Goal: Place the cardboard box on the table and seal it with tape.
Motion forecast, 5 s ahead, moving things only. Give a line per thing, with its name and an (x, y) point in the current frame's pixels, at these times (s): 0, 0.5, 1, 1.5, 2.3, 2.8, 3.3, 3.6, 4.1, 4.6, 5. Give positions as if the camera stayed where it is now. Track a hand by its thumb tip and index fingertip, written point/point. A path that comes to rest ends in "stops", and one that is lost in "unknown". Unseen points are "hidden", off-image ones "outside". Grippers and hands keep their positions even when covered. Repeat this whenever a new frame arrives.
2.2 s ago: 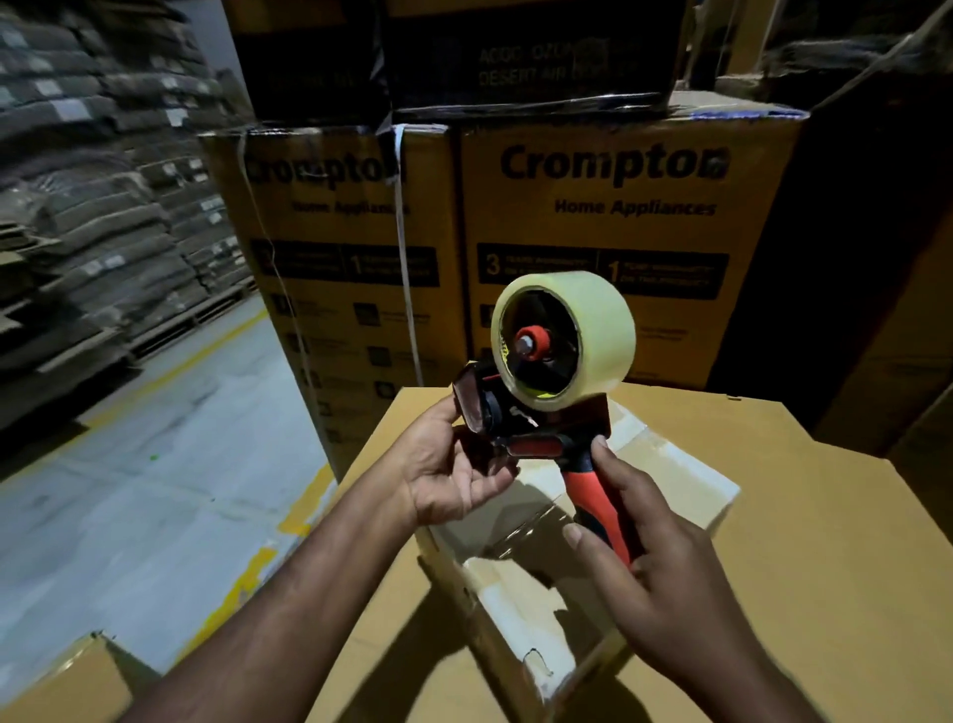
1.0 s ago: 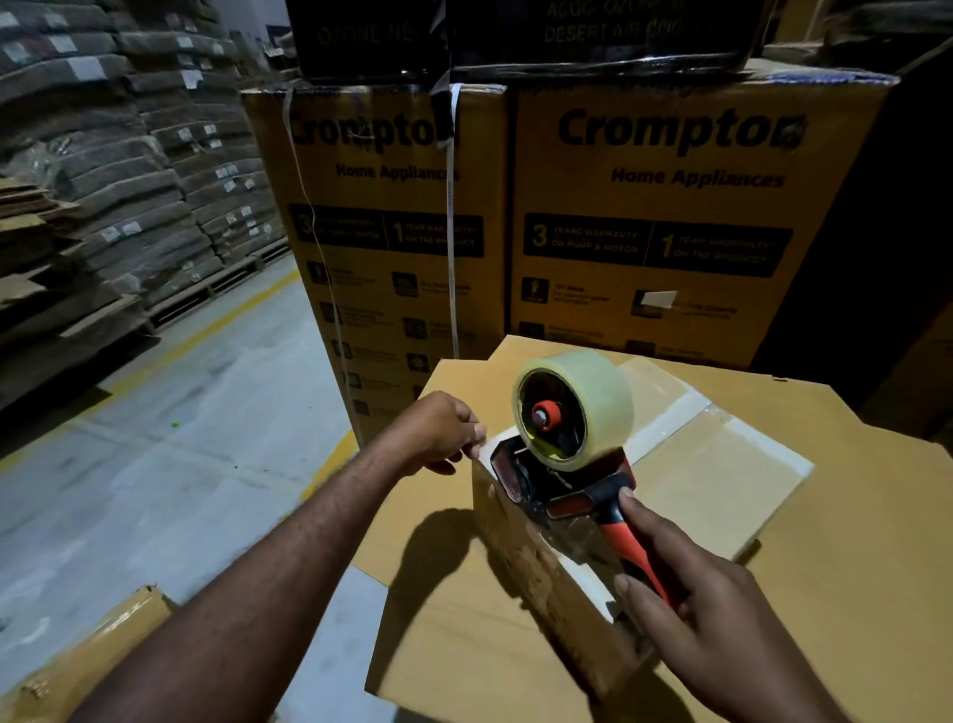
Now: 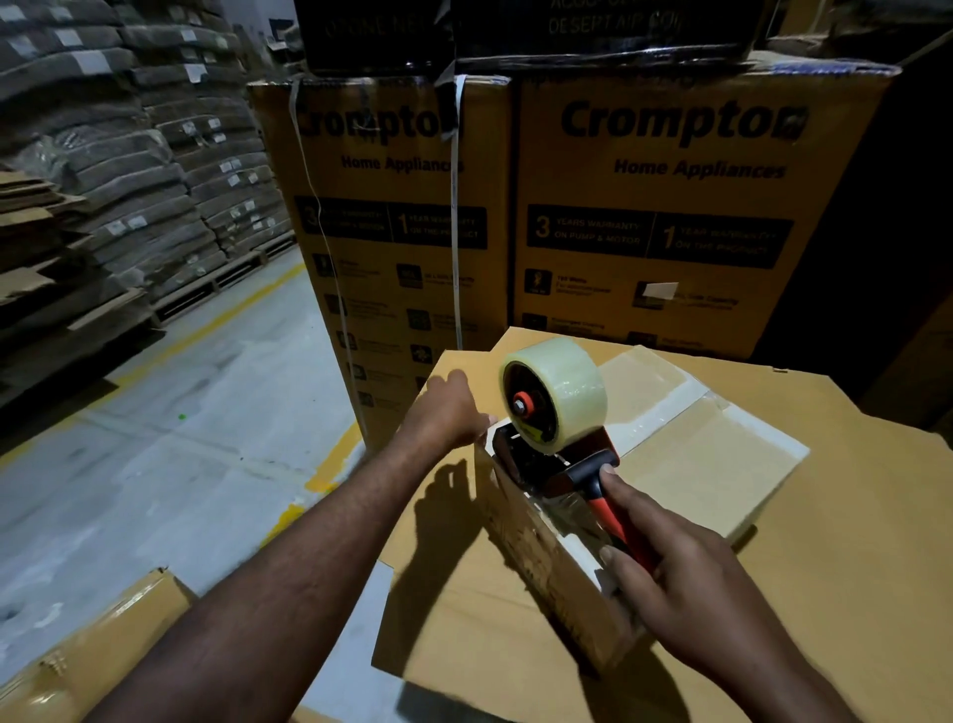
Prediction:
red and black tape dispenser: (557, 443) (553, 446) (557, 448) (659, 549) (709, 615) (735, 664) outside outside outside (751, 719) (724, 714)
small cardboard box with white patches: (637, 477) (637, 477) (637, 477) (680, 503) (665, 500) (679, 511) (659, 511) (658, 513) (658, 515) (660, 508) (645, 497)
left hand: (490, 417)/(463, 391) (460, 395)/(463, 404) (493, 431)/(508, 449) (524, 448)/(508, 412) (549, 475)/(531, 418) (600, 535)/(617, 498) (644, 596)/(611, 500) (645, 605)/(612, 505) (656, 621)/(614, 502) (644, 615)/(631, 554) (612, 626)/(631, 576)
right hand: (604, 554)/(599, 463) (608, 541)/(597, 453) (616, 534)/(596, 448) (735, 660)/(705, 542) outside/(771, 625) outside/(815, 669) outside outside outside outside outside

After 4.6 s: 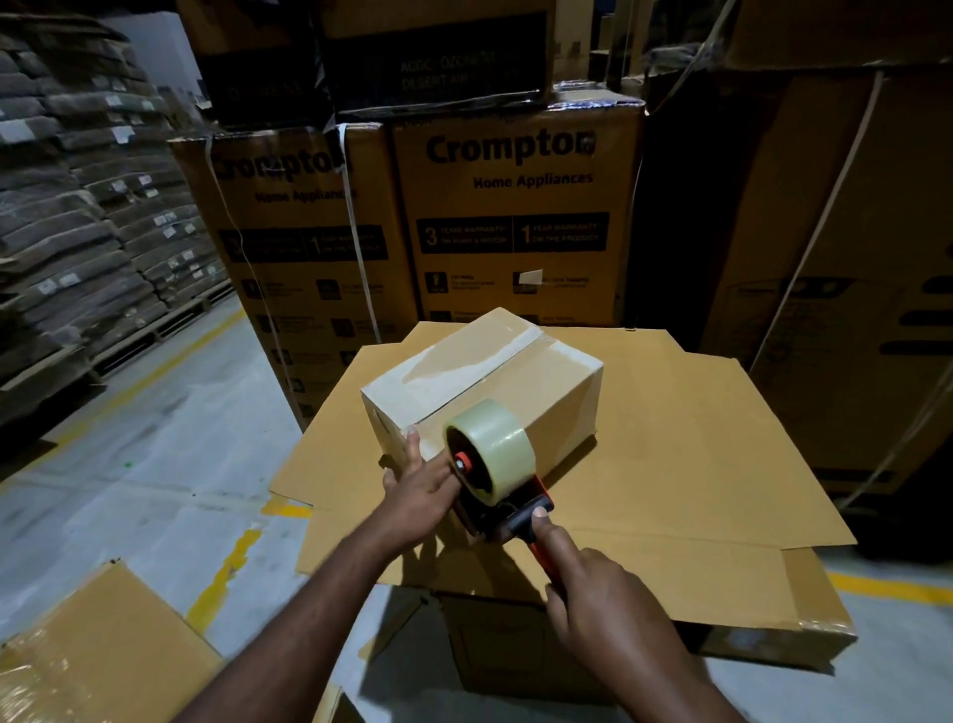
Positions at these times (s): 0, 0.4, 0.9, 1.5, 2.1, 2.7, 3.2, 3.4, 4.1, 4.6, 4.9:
red and black tape dispenser: (499, 487) (484, 488) (499, 494) (503, 445) (542, 358) (604, 287) (588, 279) (575, 276) (568, 261) (565, 283) (559, 290)
left hand: (466, 468)/(468, 440) (450, 484)/(468, 454) (463, 477)/(470, 438) (451, 409)/(460, 410) (412, 433)/(422, 418) (514, 292)/(552, 322) (536, 316)/(551, 311) (523, 306)/(539, 302) (533, 284)/(534, 293) (518, 296)/(525, 291) (518, 302)/(528, 296)
right hand: (542, 571)/(541, 485) (519, 574)/(517, 491) (517, 579)/(523, 507) (553, 495)/(538, 452) (553, 395)/(559, 366) (590, 364)/(623, 302) (601, 358)/(620, 293) (588, 350)/(606, 288) (572, 334)/(594, 275) (573, 349)/(592, 292) (566, 347)/(589, 292)

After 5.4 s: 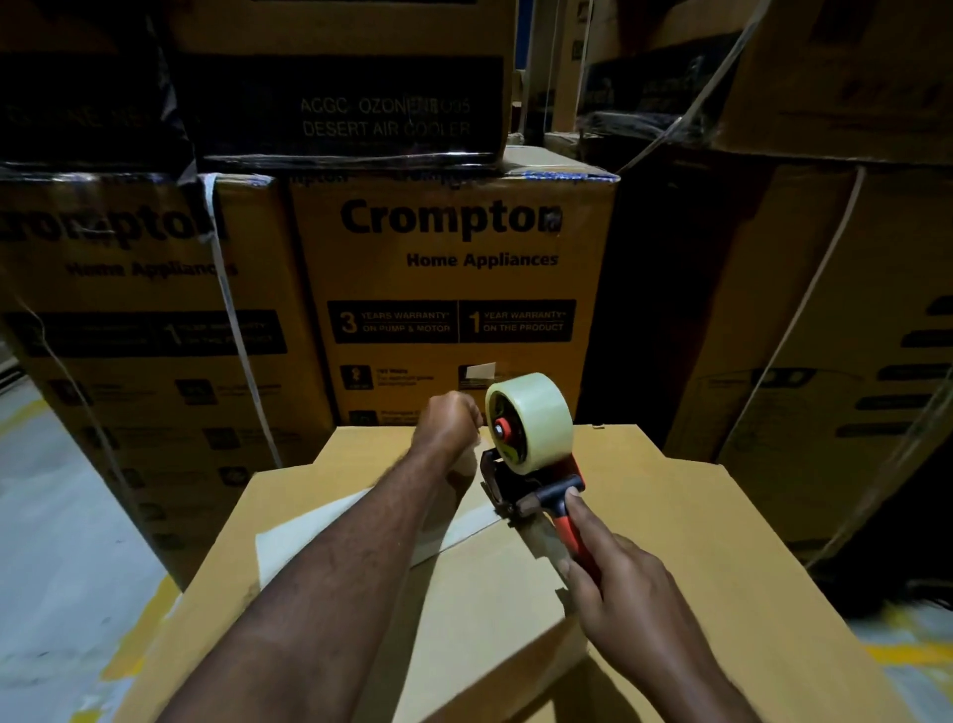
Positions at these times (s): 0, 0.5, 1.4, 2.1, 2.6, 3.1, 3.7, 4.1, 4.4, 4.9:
red and black tape dispenser: (533, 465) (539, 466) (570, 503) (615, 534) (680, 618) (707, 656) (739, 715) (712, 701) (693, 666) (675, 664)
small cardboard box with white patches: (439, 589) (439, 589) (435, 597) (436, 608) (424, 615) (421, 645) (437, 658) (445, 671) (440, 647) (431, 646)
left hand: (466, 435)/(478, 431) (478, 441)/(471, 445) (489, 436)/(475, 454) (550, 504)/(547, 523) (588, 516)/(574, 536) (629, 567)/(601, 601) (631, 583)/(606, 567) (623, 591)/(627, 561) (624, 608)/(630, 581) (612, 608)/(615, 566)
right hand: (556, 554)/(578, 470) (560, 550)/(580, 470) (607, 597)/(617, 502) (650, 648)/(655, 551) outside/(742, 645) outside/(763, 705) outside outside outside/(772, 697) outside/(755, 697)

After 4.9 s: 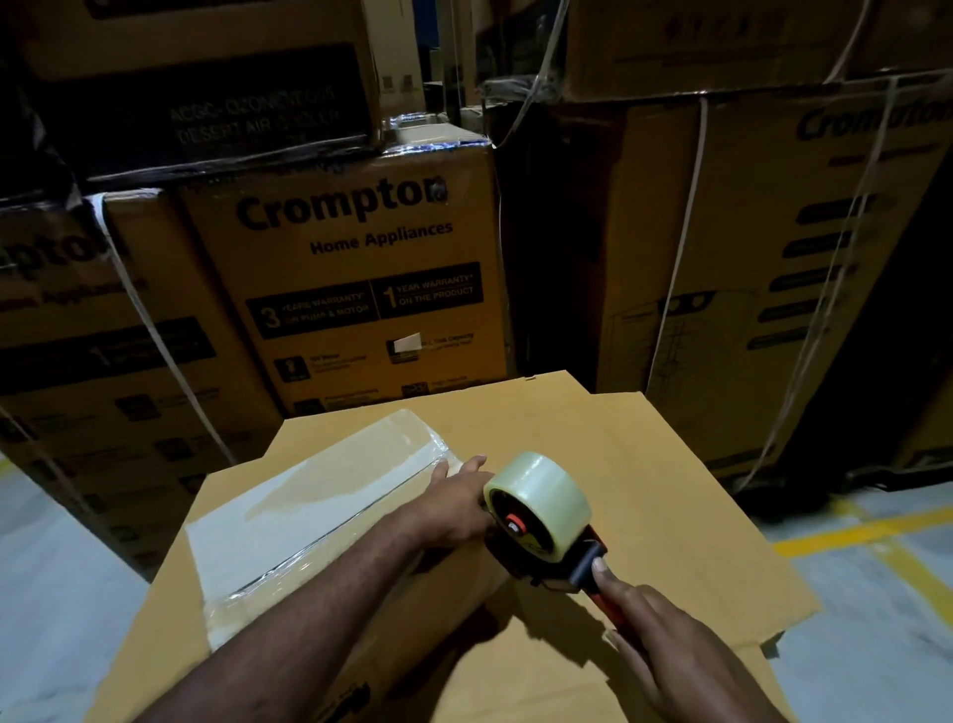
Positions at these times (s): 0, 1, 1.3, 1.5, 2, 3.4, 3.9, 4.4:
red and black tape dispenser: (545, 540) (644, 548) (593, 516) (536, 497) (494, 464) (491, 474) stops
small cardboard box with white patches: (345, 566) (332, 581) (287, 587) (281, 588) (249, 562) (260, 589) stops
left hand: (505, 512)/(513, 481) (510, 534)/(502, 534) (477, 580)/(477, 567) (474, 576)/(476, 553) (423, 603)/(425, 645) (438, 437)/(432, 458) (448, 440)/(439, 463) (439, 441)/(439, 454)
right hand: (597, 634)/(603, 548) (663, 624)/(650, 574) (575, 563)/(591, 543) (518, 537)/(531, 517) (483, 508)/(487, 489) (424, 489)/(431, 483) (425, 484)/(440, 453) (420, 496)/(426, 520)

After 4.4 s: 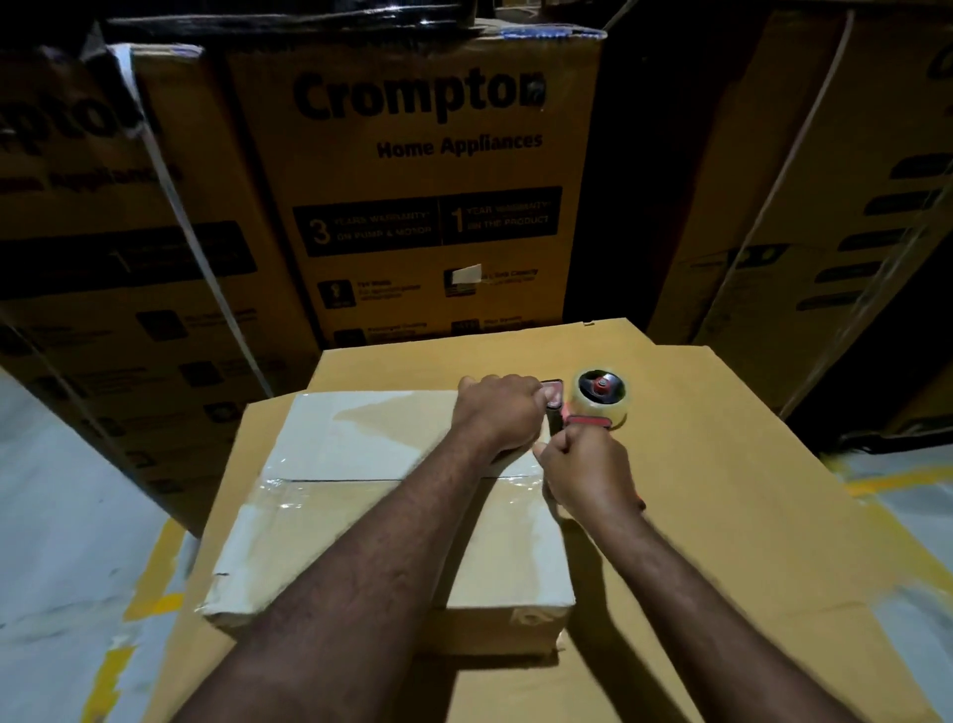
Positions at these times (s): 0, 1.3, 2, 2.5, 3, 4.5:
left hand: (547, 384)/(536, 398) (273, 466)/(295, 469) (228, 581)/(235, 542) (230, 579)/(244, 542) (261, 484)/(267, 466) (572, 425)/(564, 399)
right hand: (538, 441)/(552, 467) (282, 459)/(272, 454) (268, 437)/(279, 433) (238, 481)/(263, 479) (340, 392)/(338, 370) (560, 454)/(553, 478)

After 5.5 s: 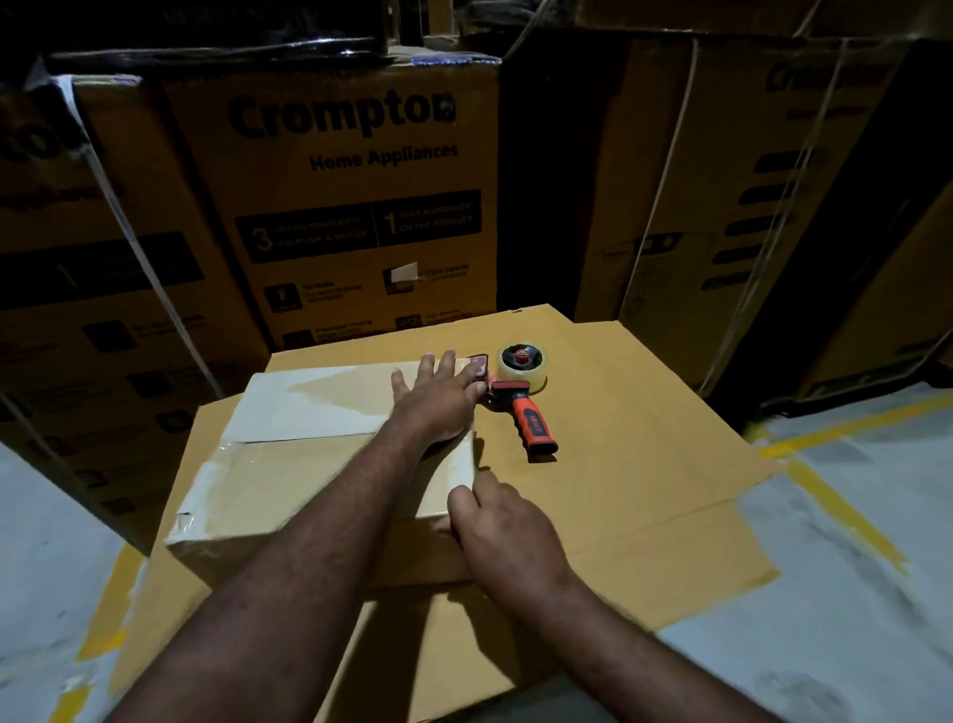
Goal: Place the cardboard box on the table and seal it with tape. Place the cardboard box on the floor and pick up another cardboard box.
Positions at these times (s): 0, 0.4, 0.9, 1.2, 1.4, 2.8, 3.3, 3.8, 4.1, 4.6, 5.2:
small cardboard box with white patches: (335, 477) (337, 503) (328, 558) (382, 536) (502, 397) (904, 341) (782, 389) (689, 427) (660, 453) (674, 438) (802, 375)
left hand: (482, 379)/(479, 356) (464, 493)/(469, 409) (381, 596)/(248, 582) (360, 560)/(288, 546) (464, 444)/(380, 409) (862, 307)/(812, 299) (756, 376)/(735, 381) (690, 458)/(670, 452) (676, 494)/(655, 495) (697, 462)/(681, 468) (825, 398)/(814, 396)
right hand: (439, 529)/(466, 516) (438, 600)/(424, 565) (436, 544)/(443, 443) (480, 484)/(499, 410) (627, 401)/(664, 322) outside (797, 365)/(800, 367) (724, 444)/(725, 440) (706, 480)/(701, 478) (713, 456)/(713, 454) (810, 387)/(804, 390)

